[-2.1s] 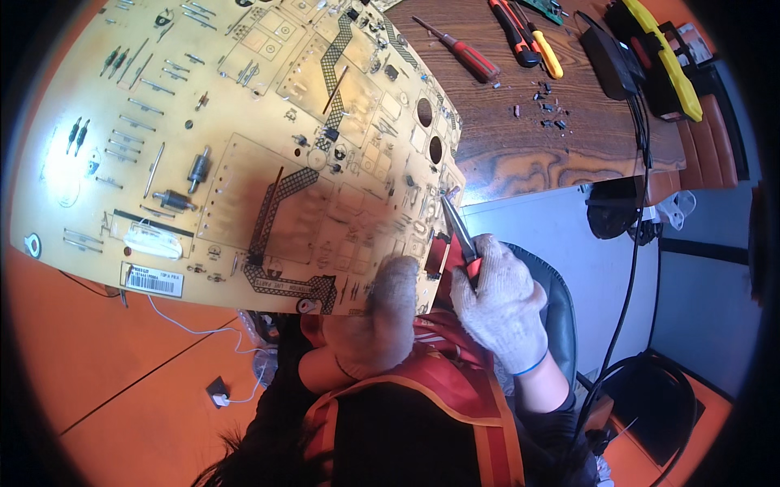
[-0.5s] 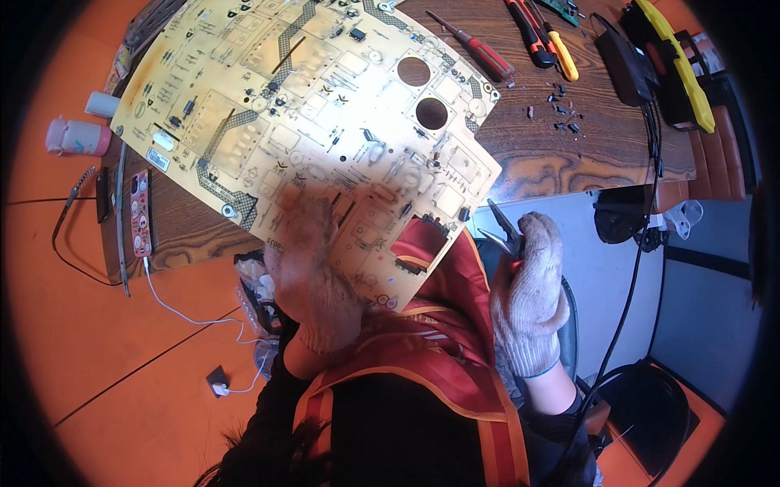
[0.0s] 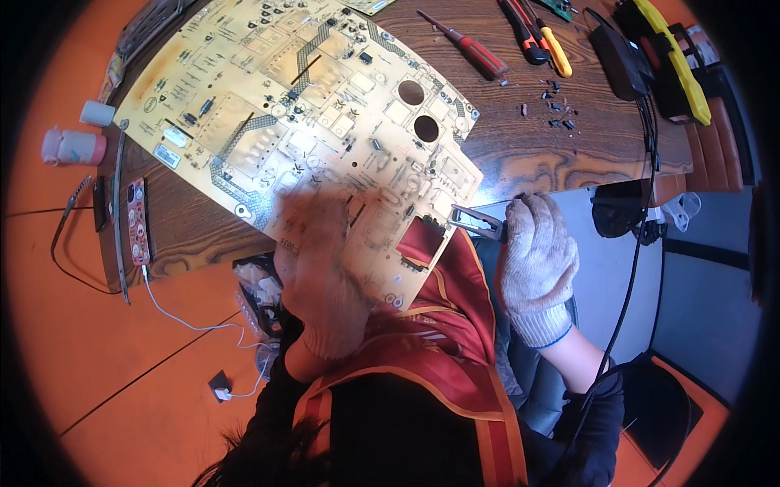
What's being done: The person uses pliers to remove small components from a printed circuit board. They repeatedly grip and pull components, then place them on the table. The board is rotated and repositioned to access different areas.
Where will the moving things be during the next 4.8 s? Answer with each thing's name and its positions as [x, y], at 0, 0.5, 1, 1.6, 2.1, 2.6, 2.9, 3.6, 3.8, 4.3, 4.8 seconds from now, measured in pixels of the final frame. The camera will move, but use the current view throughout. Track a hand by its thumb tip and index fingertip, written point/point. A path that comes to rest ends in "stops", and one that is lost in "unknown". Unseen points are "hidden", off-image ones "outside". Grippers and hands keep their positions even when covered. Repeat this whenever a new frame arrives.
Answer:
large yellow circuit board: [305, 134] [326, 123] [280, 120] [302, 117] [294, 141] [323, 163] [333, 162] [343, 169] [351, 174] [355, 171] [340, 152]
red-handled needle-nose pliers: [502, 231] [493, 249] [464, 271] [444, 324] [510, 283] [499, 245] [502, 258] [491, 264] [479, 282] [481, 281] [474, 288]
small black capacitor: [456, 215] [458, 224] [446, 190] [431, 192] [419, 221] [418, 276] [425, 280] [439, 286] [430, 300] [431, 296] [439, 257]
small dark cylindrical capacitor: [377, 145] [398, 152] [369, 136] [349, 122] [337, 139] [366, 173] [375, 174] [385, 184] [392, 202] [392, 197] [384, 167]
left hand: [348, 221]/[333, 200] [361, 223]/[343, 199] [342, 212]/[320, 186] [296, 191]/[320, 174] [264, 200]/[281, 180] [287, 233]/[302, 196] [297, 227]/[308, 194] [307, 220]/[322, 197] [315, 214]/[325, 196] [314, 228]/[329, 203] [305, 216]/[318, 186]
right hand: [512, 233]/[517, 203] [493, 268]/[498, 236] [452, 304]/[450, 292] [451, 362]/[421, 334] [495, 311]/[488, 249] [515, 238]/[495, 206] [512, 244]/[494, 219] [508, 251]/[487, 229] [500, 267]/[479, 248] [503, 277]/[481, 249] [477, 313]/[476, 280]

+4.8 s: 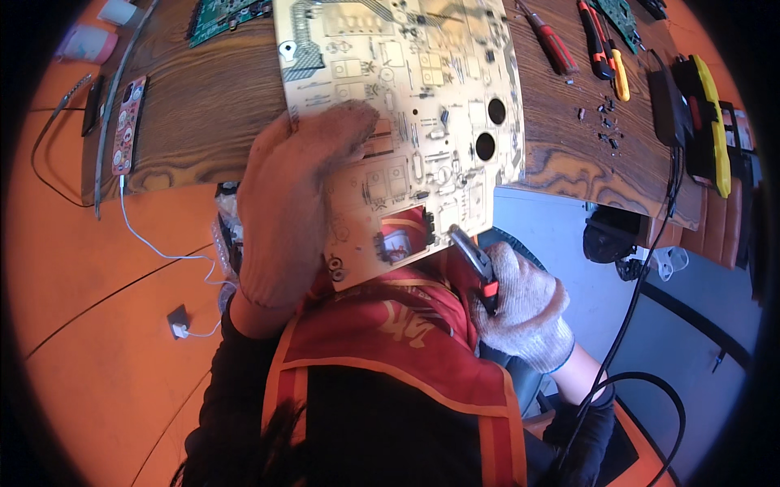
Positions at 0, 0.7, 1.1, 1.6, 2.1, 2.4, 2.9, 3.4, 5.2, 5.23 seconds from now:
large yellow circuit board: [400, 85] [362, 53] [356, 52] [346, 48] [295, 47] [277, 58] [275, 66] [401, 76] [422, 81] [425, 83]
red-handled needle-nose pliers: [484, 273] [565, 208] [578, 207] [554, 207] [517, 196] [511, 196] [505, 186] [534, 202] [602, 192] [597, 187]
small black capacitor: [455, 231] [575, 142] hidden hidden hidden hidden hidden hidden hidden hidden
small dark cylindrical capacitor: [445, 117] [399, 72] [390, 75] [426, 84] [447, 94] [457, 111] [458, 122] [448, 143] [461, 147] [464, 151]
left hand: [337, 145]/[360, 116] [300, 108]/[318, 95] [282, 123]/[299, 109] [314, 149]/[334, 131] [376, 182]/[368, 140] [391, 205]/[370, 153] [385, 206]/[391, 184] [353, 165]/[348, 137] [339, 150]/[360, 131] [346, 151]/[366, 131]
right hand: [480, 299]/[488, 265] [578, 255]/[543, 209] [568, 256]/[546, 186] [554, 222]/[571, 176] [521, 222]/[535, 175] [511, 224]/[526, 180] [507, 210]/[519, 180] [559, 208]/[552, 177] [611, 188]/[614, 137] [610, 180]/[609, 131]

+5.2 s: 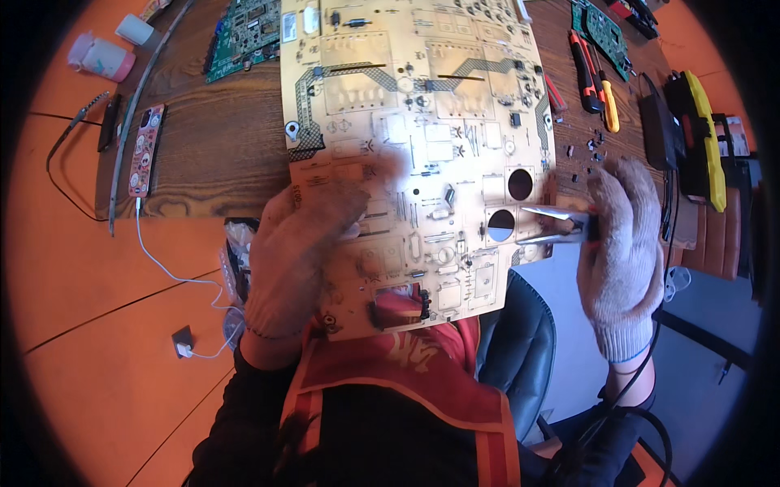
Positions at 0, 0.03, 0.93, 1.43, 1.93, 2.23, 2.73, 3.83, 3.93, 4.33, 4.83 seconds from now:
large yellow circuit board: [414, 134] [417, 136] [431, 183] [408, 173] [326, 106] [283, 99] [267, 122] [366, 112] [364, 110] [395, 127] [431, 140]
red-handled needle-nose pliers: [586, 228] [582, 223] [516, 212] [511, 211] [540, 188] [512, 184] [488, 181] [602, 219] [596, 225] [613, 200] [623, 185]
small dark cylindrical capacitor: [450, 195] [452, 199] [456, 242] [439, 203] [437, 168] [436, 144] [419, 144] [619, 158] hidden hidden hidden
left hand: [340, 199]/[359, 180] [345, 201]/[364, 180] [367, 245]/[387, 211] [363, 201]/[365, 186] [398, 218]/[384, 190] [411, 221]/[390, 187] [403, 219]/[382, 188] [317, 217]/[315, 196] [313, 222]/[314, 199] [314, 251]/[326, 225] [340, 262]/[346, 266]
right hand: [597, 222]/[596, 175] [596, 214]/[592, 169] [544, 187]/[518, 154] [536, 220]/[531, 197] [553, 209]/[550, 165] [515, 205]/[530, 158] [494, 202]/[509, 162] [570, 223]/[570, 208] [563, 231]/[573, 208] [598, 200]/[620, 158] [613, 197]/[634, 155]

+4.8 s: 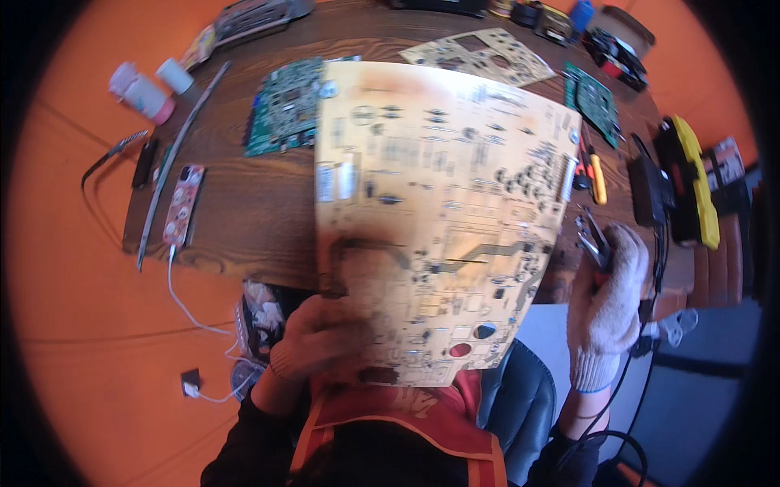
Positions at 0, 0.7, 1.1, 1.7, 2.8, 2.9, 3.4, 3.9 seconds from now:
large yellow circuit board: [433, 231] [460, 237] [442, 259] [416, 259] [416, 260] [414, 258] [396, 252] [397, 245]
red-handled needle-nose pliers: [601, 256] [553, 253] [594, 254] [591, 281] [531, 217] [528, 214] [527, 217] [535, 185]
left hand: [353, 330]/[358, 334] [401, 343]/[415, 328] [342, 313]/[351, 301] [368, 218]/[361, 203] [346, 200]/[373, 190] [348, 197]/[360, 193] [356, 168]/[345, 167] [359, 164]/[342, 151]
right hand: [593, 267]/[609, 228] [568, 257]/[564, 211] [586, 253]/[596, 219] [579, 278]/[587, 261] [542, 228]/[542, 202] [543, 228]/[540, 196] [542, 220]/[542, 194] [553, 189]/[549, 160]

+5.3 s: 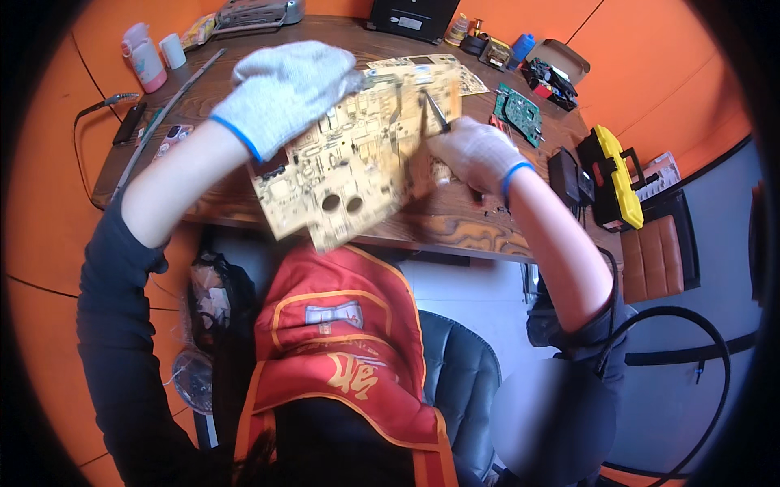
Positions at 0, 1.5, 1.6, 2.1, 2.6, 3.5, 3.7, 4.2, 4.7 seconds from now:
large yellow circuit board: [360, 152] [400, 175] [401, 189] [396, 205] [384, 202] [384, 233] [390, 235] [387, 229] [385, 221]
red-handled needle-nose pliers: [445, 127] [514, 238] [517, 241] [509, 264] [556, 256] [436, 186] [441, 182] [429, 172] [429, 165]
left hand: [347, 84]/[331, 73] [290, 192]/[318, 191] [285, 186]/[322, 182] [319, 200]/[339, 190] [323, 212]/[335, 200] [340, 244]/[354, 234] [343, 245]/[351, 243] [364, 253]/[366, 241] [364, 248]/[371, 242]
right hand: [448, 154]/[444, 152] [468, 251]/[475, 223] [474, 258]/[477, 227] [470, 270]/[467, 248] [524, 244]/[531, 232] [454, 181]/[445, 144] [458, 185]/[442, 149] [437, 161]/[412, 133] [440, 152]/[409, 129]

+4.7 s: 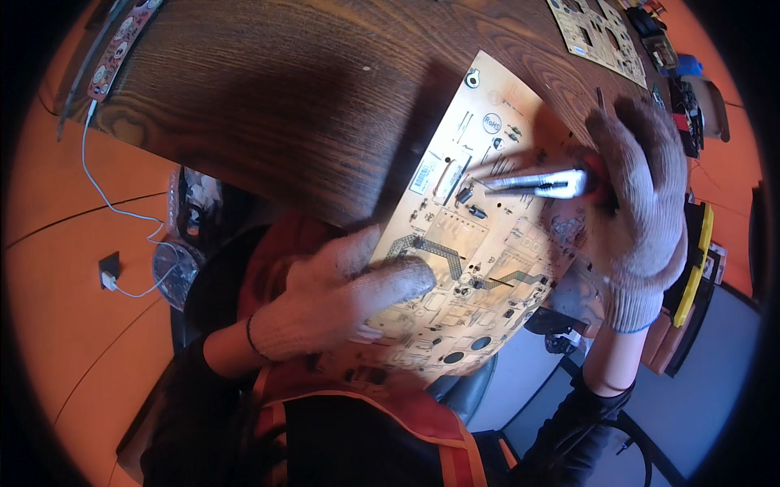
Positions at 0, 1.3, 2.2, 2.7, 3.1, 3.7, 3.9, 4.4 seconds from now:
large yellow circuit board: [475, 237] [469, 256] [238, 235] [256, 319] [200, 462] hidden outside [656, 41]
red-handled needle-nose pliers: [583, 183] [554, 252] [546, 196] [475, 194] [459, 153] [383, 204] [385, 192] [603, 270]
left hand: [427, 279]/[437, 251] [419, 314]/[431, 266] [219, 381]/[208, 272] [256, 388]/[234, 334] [202, 380]/[174, 427] unknown
right hand: [600, 167]/[591, 113] [586, 249]/[596, 209] [562, 216]/[654, 179] [490, 216]/[529, 204] [448, 196]/[465, 168] [301, 286]/[303, 262] [278, 218]/[315, 207] [571, 312]/[525, 292]

